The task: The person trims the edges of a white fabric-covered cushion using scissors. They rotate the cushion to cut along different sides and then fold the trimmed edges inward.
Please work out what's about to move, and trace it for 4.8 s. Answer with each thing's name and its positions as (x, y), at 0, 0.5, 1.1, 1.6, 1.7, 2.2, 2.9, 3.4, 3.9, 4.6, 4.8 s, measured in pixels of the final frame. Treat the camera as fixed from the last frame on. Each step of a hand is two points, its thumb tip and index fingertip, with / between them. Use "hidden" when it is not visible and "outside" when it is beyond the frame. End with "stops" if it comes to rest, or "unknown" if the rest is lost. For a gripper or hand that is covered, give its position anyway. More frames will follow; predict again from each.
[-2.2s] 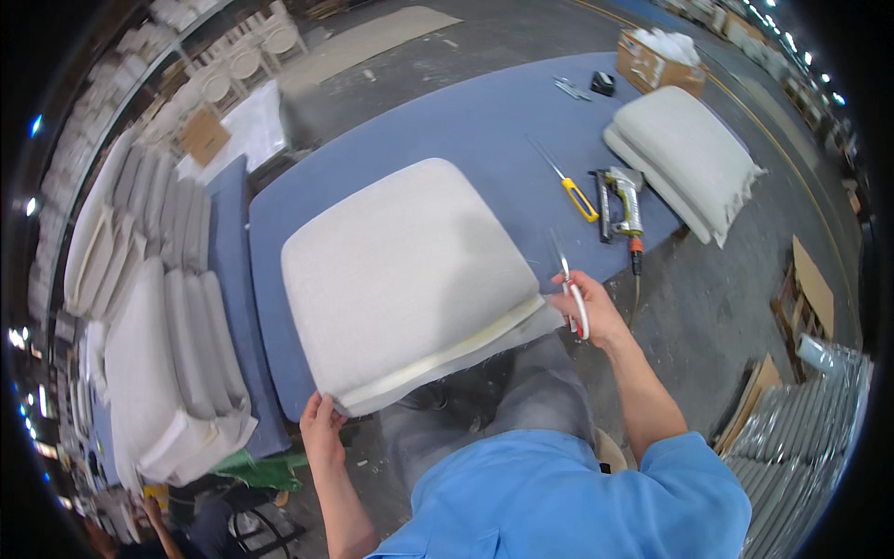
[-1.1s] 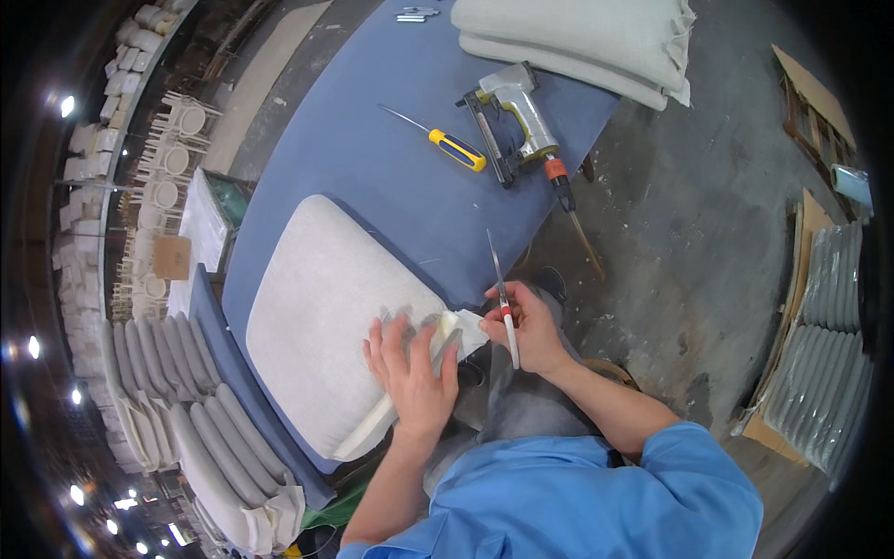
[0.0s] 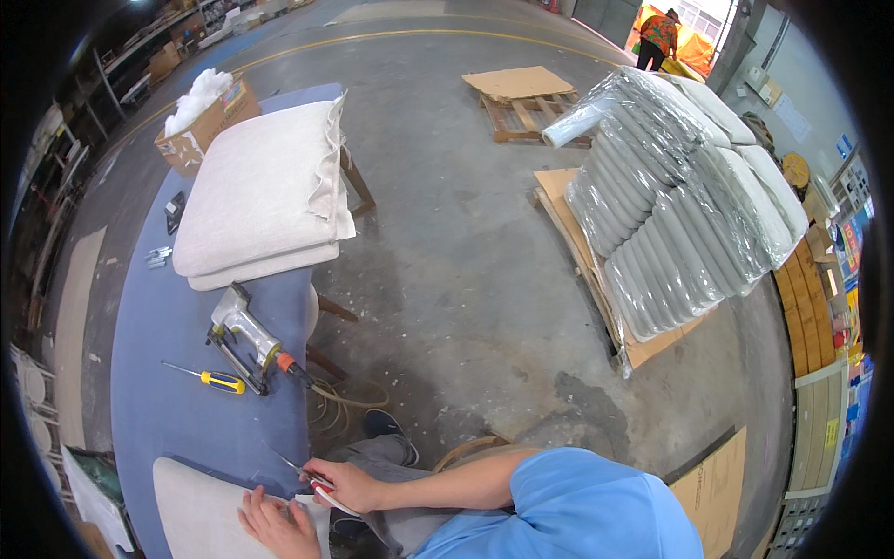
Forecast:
white fabric-covered cushion: (223, 520) (235, 554) (230, 541) (228, 546) (228, 547) stops
scissors with red and white handles: (310, 478) (320, 477) (325, 474) (336, 488) (341, 514) (340, 532) (333, 532) (334, 532) (333, 531) (337, 527) (342, 514)
right hand: (315, 496)/(305, 476) (316, 486)/(309, 471) (322, 493)/(312, 474) (326, 505)/(324, 492) (332, 524)/(331, 521) (335, 537)/(338, 547) (323, 537)/(337, 548) (325, 537)/(337, 548) (326, 534)/(337, 548) (331, 533)/(335, 541) (331, 526)/(335, 521)

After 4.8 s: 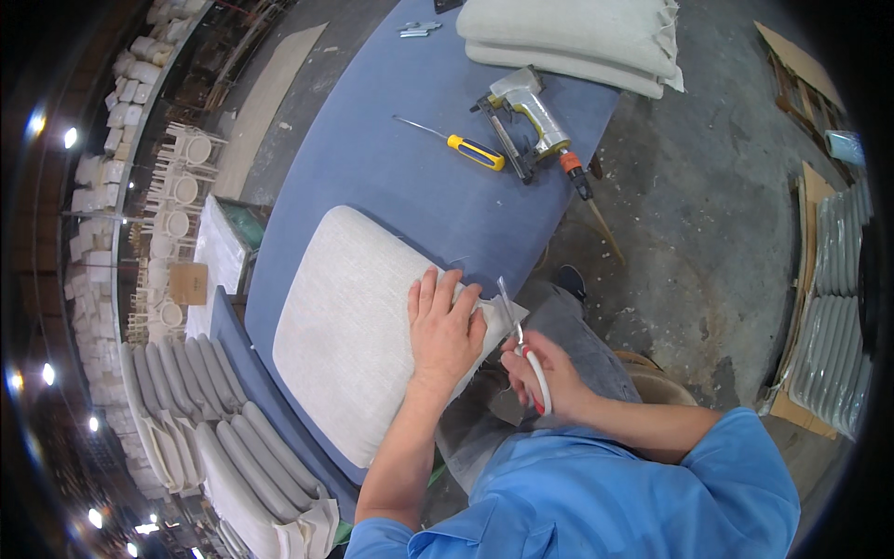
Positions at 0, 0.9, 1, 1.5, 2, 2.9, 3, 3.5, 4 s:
white fabric-covered cushion: (366, 327) (376, 330) (376, 334) (385, 325) (382, 335) (386, 343) stops
scissors with red and white handles: (524, 347) (544, 290) (543, 290) (583, 288) (587, 337) (557, 334) (552, 333) (535, 323) (531, 324)
left hand: (477, 311)/(475, 288) (504, 372)/(511, 363) (513, 379)/(524, 372) (485, 325)/(499, 317) (482, 368)/(499, 367) (498, 377)/(509, 384) (499, 377)/(509, 384) (501, 379)/(513, 382) (503, 380)/(517, 383)
right hand: (507, 352)/(508, 350) (528, 314)/(530, 287) (527, 315)/(530, 287) (566, 315)/(565, 286) (590, 358)/(569, 344) (564, 351)/(568, 348) (558, 352)/(563, 346) (544, 343)/(545, 334) (542, 342)/(540, 335)

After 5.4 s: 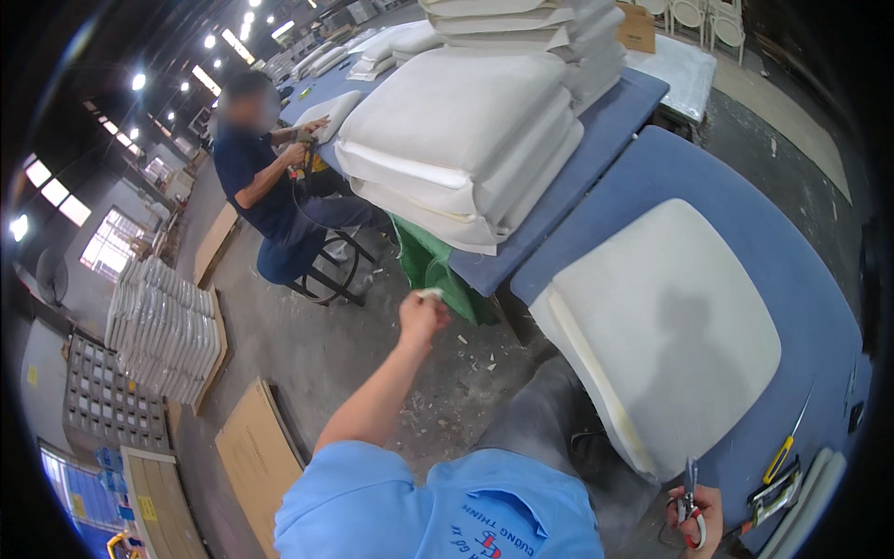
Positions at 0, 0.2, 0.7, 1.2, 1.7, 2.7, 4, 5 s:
white fabric-covered cushion: (664, 338) (664, 338) (664, 338) (664, 331) (663, 325) (672, 340) (644, 311) (642, 313)
scissors with red and white handles: (690, 504) (703, 467) (733, 471) (671, 493) (655, 491) (675, 505) (632, 460) (625, 450)
small pale foam scrap: (430, 293) (405, 263) hidden hidden hidden hidden hidden hidden
left hand: (436, 297)/(440, 295) (406, 266)/(405, 259) (468, 344)/(468, 345) (597, 404)/(609, 402) (615, 400)/(625, 404) (633, 416)/(638, 419) (578, 434)/(583, 440) (581, 438)/(584, 445)
right hand: (686, 514)/(674, 494) (689, 461)/(679, 461) (717, 470)/(735, 448) (651, 488)/(678, 476) (639, 485)/(660, 473) (661, 497)/(678, 490) (619, 477)/(622, 470) (613, 472)/(617, 457)

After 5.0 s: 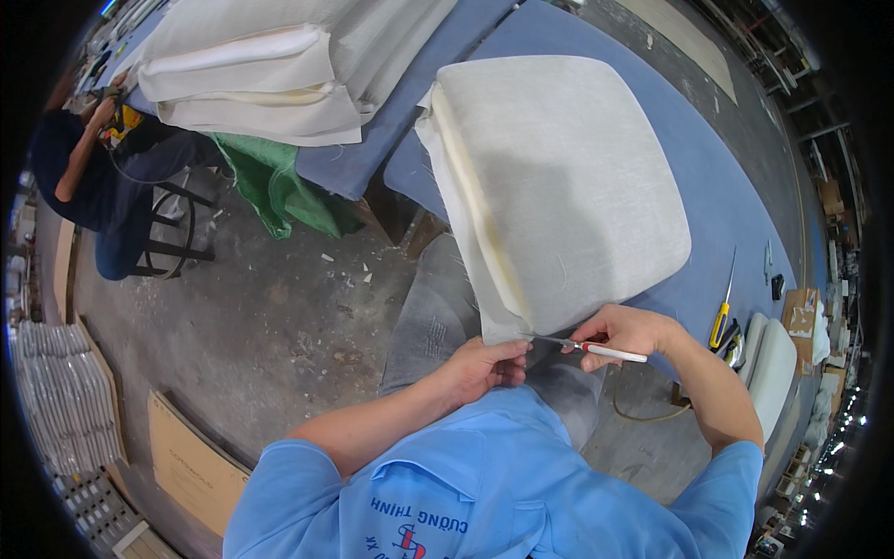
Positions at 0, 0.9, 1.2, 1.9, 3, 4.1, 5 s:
white fabric-covered cushion: (555, 189) (556, 187) (555, 187) (555, 186) (554, 183) (565, 181) (587, 205)
scissors with red and white handles: (580, 345) (575, 346) (566, 347) (550, 351) (571, 407) (695, 300) (697, 294)
left hand: (523, 342)/(525, 347) (524, 343)/(527, 347) (524, 344)/(529, 349) (524, 352)/(535, 354) (477, 329)/(489, 326) (466, 255)/(474, 265) (434, 223)/(429, 221)
right hand: (578, 374)/(569, 352) (572, 376)/(572, 352) (564, 380)/(579, 354) (538, 382)/(562, 358) (564, 439)/(560, 410) (689, 304)/(708, 292) (653, 323)/(635, 312)

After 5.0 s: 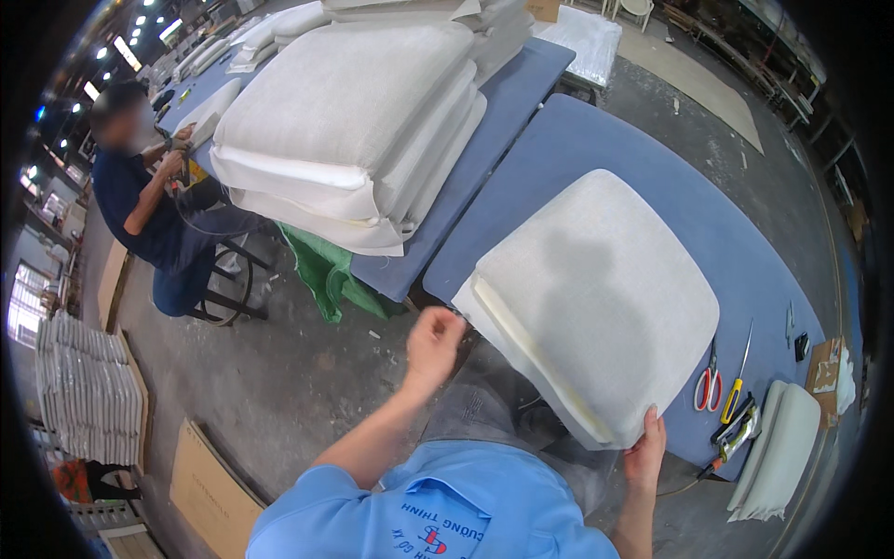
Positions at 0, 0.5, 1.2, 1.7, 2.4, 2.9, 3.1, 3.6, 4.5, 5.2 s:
white fabric-covered cushion: (598, 307) (615, 309) (617, 321) (606, 319) (613, 319) (630, 388) (662, 397) (703, 334) (693, 380) (713, 395)
left hand: (467, 323)/(463, 321) (470, 274)/(461, 284) (464, 291)/(452, 303) (454, 315)/(458, 318) (489, 308)/(492, 325) (485, 303)/(495, 330) (472, 271)/(515, 279) (573, 273)/(559, 188) (547, 279)/(541, 217) (643, 379)/(673, 309)
right hand: (657, 409)/(644, 399) (647, 439)/(618, 428) (616, 445)/(615, 435) (703, 389)/(712, 386) (660, 432)/(657, 422) (729, 468)/(713, 447) (791, 444)/(767, 416) (773, 401)/(775, 391) (767, 464)/(776, 458) (807, 416)/(801, 415)

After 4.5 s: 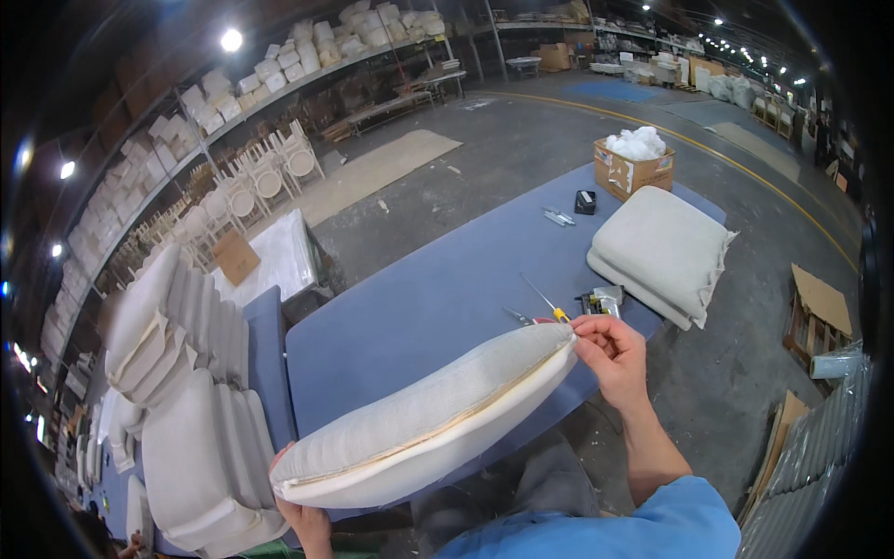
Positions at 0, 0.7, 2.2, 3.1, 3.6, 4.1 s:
white fabric-covered cushion: (430, 422) (459, 405) (397, 398) (430, 369) (451, 384) (450, 394)
left hand: (310, 479)/(289, 454) (377, 472)/(332, 441) (355, 460)/(320, 435) (467, 494)/(400, 430) (431, 357)/(431, 287) (435, 345)/(443, 328)
right hand: (579, 342)/(579, 329) (582, 257)/(581, 263) (334, 481)/(328, 473) (450, 371)/(441, 351) (493, 420)/(473, 386) (478, 502)/(518, 412)

